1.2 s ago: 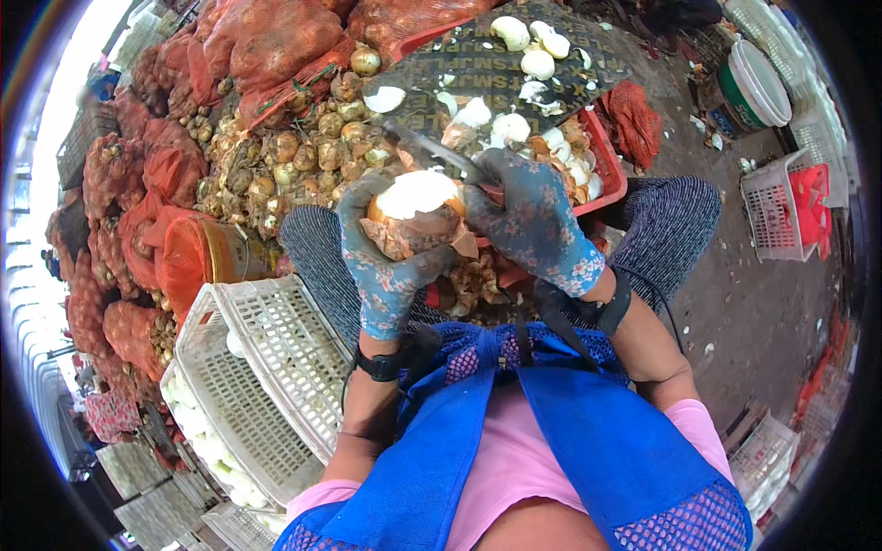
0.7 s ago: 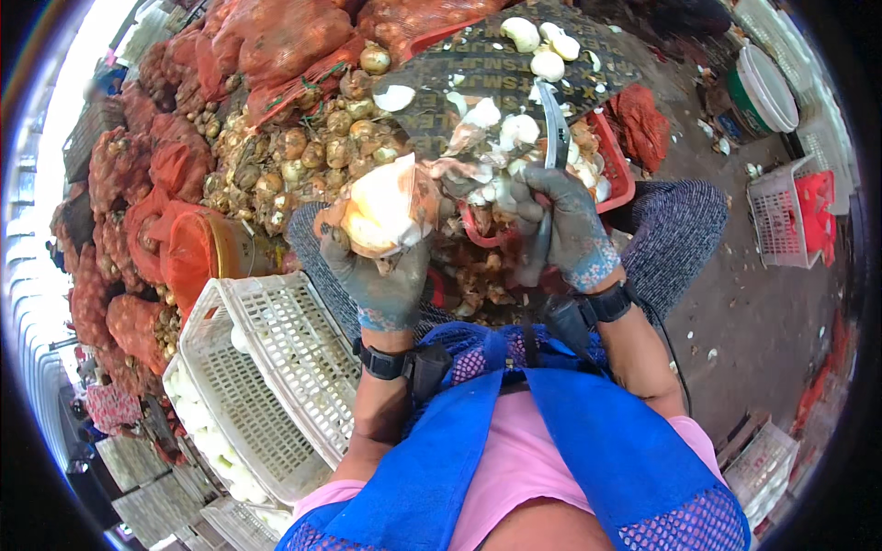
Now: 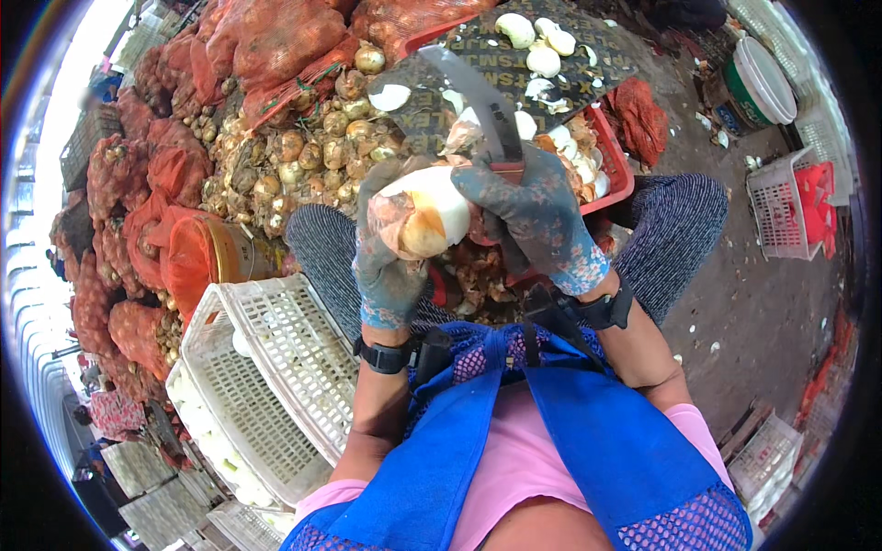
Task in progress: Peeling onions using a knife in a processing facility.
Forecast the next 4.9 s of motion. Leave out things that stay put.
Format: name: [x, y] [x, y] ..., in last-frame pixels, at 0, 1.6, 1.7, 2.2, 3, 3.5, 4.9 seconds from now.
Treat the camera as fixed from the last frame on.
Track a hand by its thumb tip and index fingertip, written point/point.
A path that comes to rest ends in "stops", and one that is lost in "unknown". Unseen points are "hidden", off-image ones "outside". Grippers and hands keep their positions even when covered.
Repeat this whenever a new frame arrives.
large onion, white under its skin: [420, 212] [370, 201] [370, 200] [395, 194] [394, 184] [401, 186] [426, 219]
curved knife: [498, 131] [467, 207] [466, 207] [498, 182] [464, 212] [475, 203] [510, 134]
left hand: [391, 229]/[384, 169] [379, 237]/[320, 172] [380, 239]/[320, 173] [326, 220]/[369, 173] [338, 198]/[389, 161] [347, 192]/[397, 158] [350, 247]/[401, 197]
right hand: [462, 177]/[468, 179] [503, 229]/[486, 195] [503, 229]/[486, 194] [496, 209]/[492, 190] [496, 238]/[484, 194] [508, 224]/[488, 171] [487, 150]/[498, 144]

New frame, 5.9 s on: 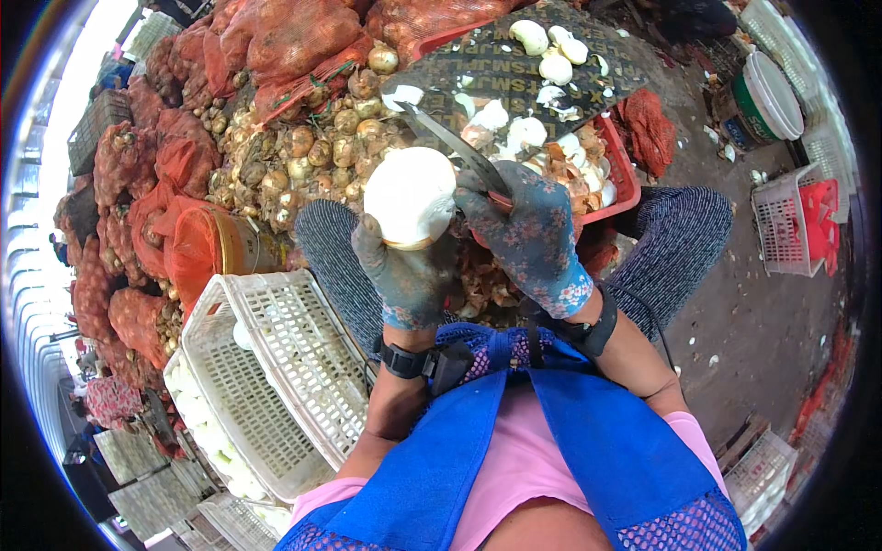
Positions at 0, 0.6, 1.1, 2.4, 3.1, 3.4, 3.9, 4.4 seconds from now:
large onion, white under its skin: [411, 197] [398, 206] [421, 203] [441, 214] [431, 201] [435, 208] [485, 242] [422, 192]
curved knife: [478, 165] [542, 142] [490, 139] [551, 129] [492, 229] [489, 231] [491, 225] [492, 219]
left hand: [362, 218]/[394, 174] [439, 235]/[380, 190] [356, 231]/[394, 178] [451, 239]/[405, 167] [471, 223]/[378, 159] [470, 230]/[384, 163] [514, 298]/[438, 174] [373, 199]/[417, 169]
right hand: [464, 196]/[475, 181] [511, 163]/[500, 162] [478, 163]/[456, 160] [507, 175]/[509, 159] [537, 252]/[513, 206] [536, 246]/[505, 189] [563, 168]/[569, 163] [515, 245]/[510, 215]

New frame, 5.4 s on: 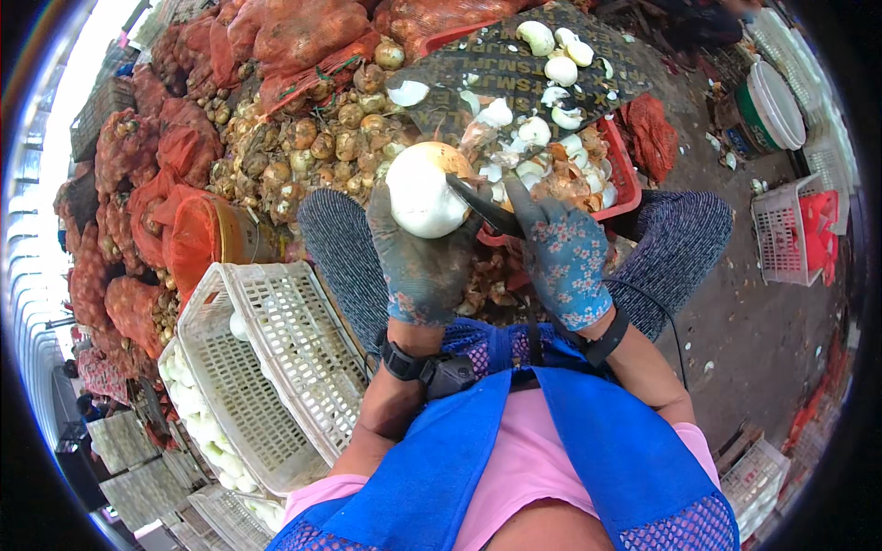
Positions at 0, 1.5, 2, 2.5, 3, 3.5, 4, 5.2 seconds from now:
large onion, white under its skin: [430, 189] [432, 207] [435, 191] [431, 197] [429, 211] [440, 213] [450, 184] [427, 183]
curved knife: [496, 215] [554, 135] [495, 182] [469, 190] [542, 154] [494, 149] [540, 138] [475, 196]
left hand: [372, 189]/[428, 162] [370, 212]/[416, 174] [378, 195]/[427, 164] [377, 206]/[418, 170] [382, 226]/[413, 189] [398, 242]/[404, 154] [439, 195]/[425, 157] [375, 183]/[425, 151]
right hand: [538, 237]/[515, 183] [522, 164]/[533, 160] [491, 195]/[494, 171] [477, 207]/[486, 185] [503, 185]/[496, 188] [491, 169]/[463, 184] [492, 171]/[505, 151] [477, 206]/[474, 174]

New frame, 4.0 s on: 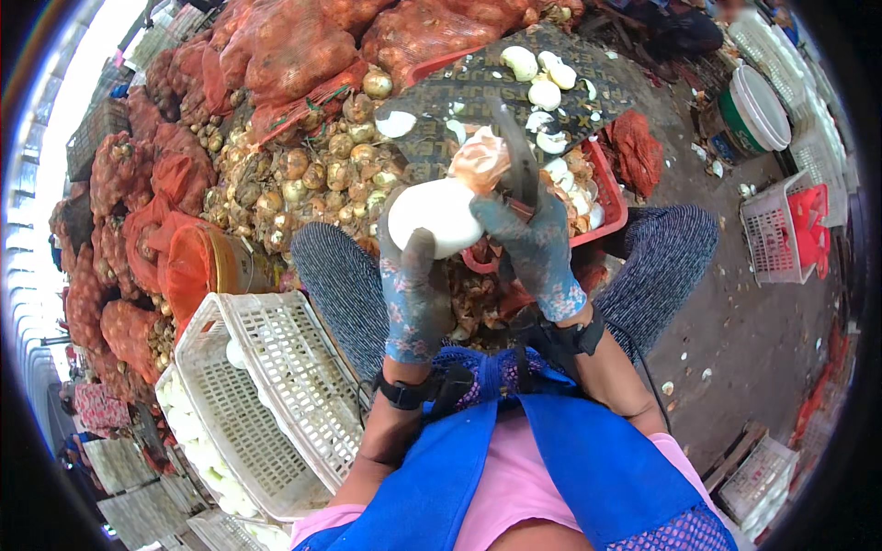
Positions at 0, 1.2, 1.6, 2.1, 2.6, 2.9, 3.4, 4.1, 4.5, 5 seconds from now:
large onion, white under its skin: [436, 218] [414, 218] [419, 224] [415, 226] [409, 222] [400, 222] [392, 236] [403, 250] [398, 252] [409, 268]
curved knife: [522, 168] [460, 229] [451, 239] [509, 203] [447, 227] [434, 222] [531, 159] [508, 206] [490, 232] [450, 218]
left hand: [425, 230]/[412, 191] [363, 219]/[411, 186] [367, 228]/[412, 196] [366, 233]/[414, 190] [366, 224]/[403, 191] [365, 229]/[391, 194] [318, 264]/[391, 200] [412, 289]/[355, 208] [439, 291]/[343, 217] [441, 314]/[368, 224]
right hand: [476, 204]/[489, 182] [463, 238]/[459, 208] [472, 256]/[460, 219] [474, 206]/[482, 183] [462, 236]/[454, 209] [444, 237]/[451, 216] [526, 179]/[535, 179] [488, 237]/[488, 217] [504, 258]/[494, 229] [498, 235]/[479, 209]

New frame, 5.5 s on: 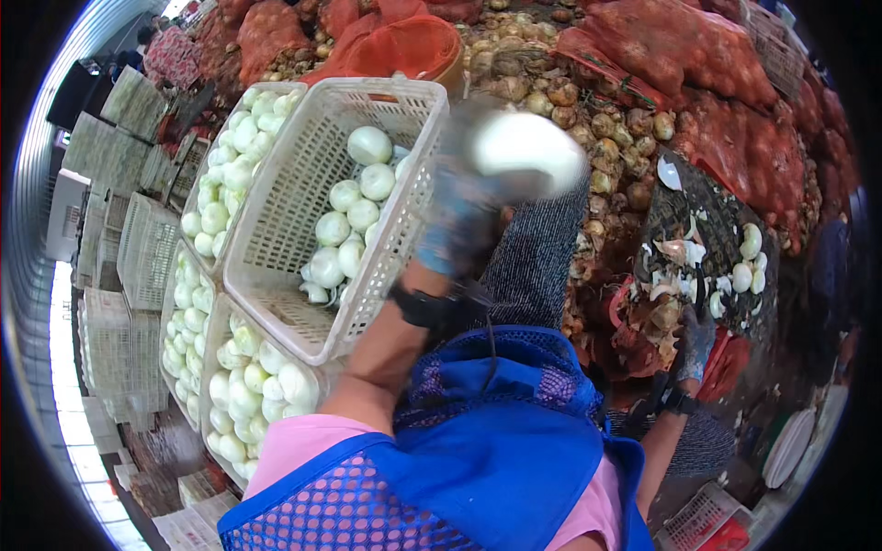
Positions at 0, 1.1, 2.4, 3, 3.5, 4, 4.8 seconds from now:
left hand: [529, 181]/[498, 117] [573, 140]/[573, 128] [572, 132]/[567, 128] [567, 128]/[560, 125] [569, 131]/[561, 122] [550, 143]/[544, 133] [570, 176]/[559, 159]
right hand: [691, 308]/[695, 303] [688, 310]/[674, 313] [676, 303]/[662, 308] [676, 305]/[676, 315] [673, 309]/[663, 309] stops

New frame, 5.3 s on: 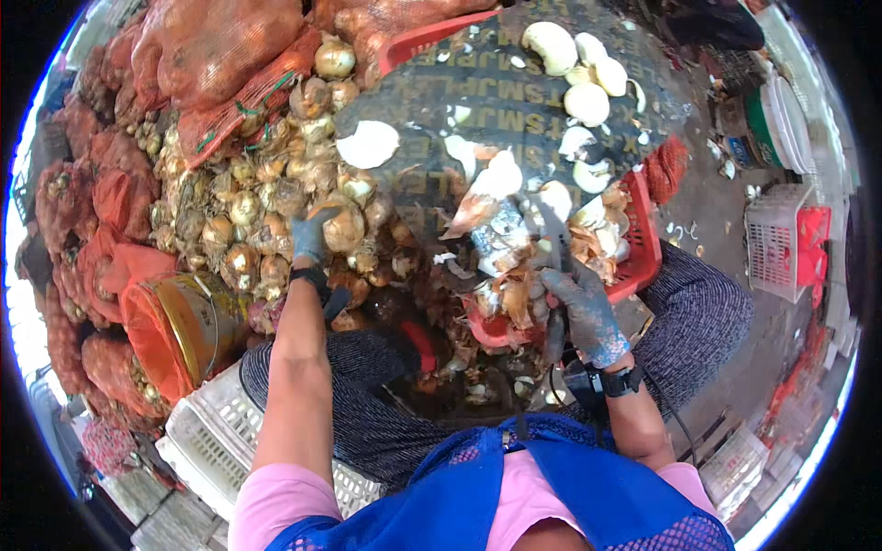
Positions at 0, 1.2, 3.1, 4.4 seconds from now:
curved knife: [557, 255] [558, 258] [567, 218] hidden
large yellow onion with dry stem: [339, 223] [441, 288] [506, 192] [482, 169]
left hand: [333, 206]/[316, 202] [384, 292]/[415, 252] [504, 230]/[467, 177] [500, 286]/[474, 253]
right hand: [547, 271]/[534, 262] [558, 266]/[559, 261] [574, 207]/[571, 206] [602, 210]/[599, 211]

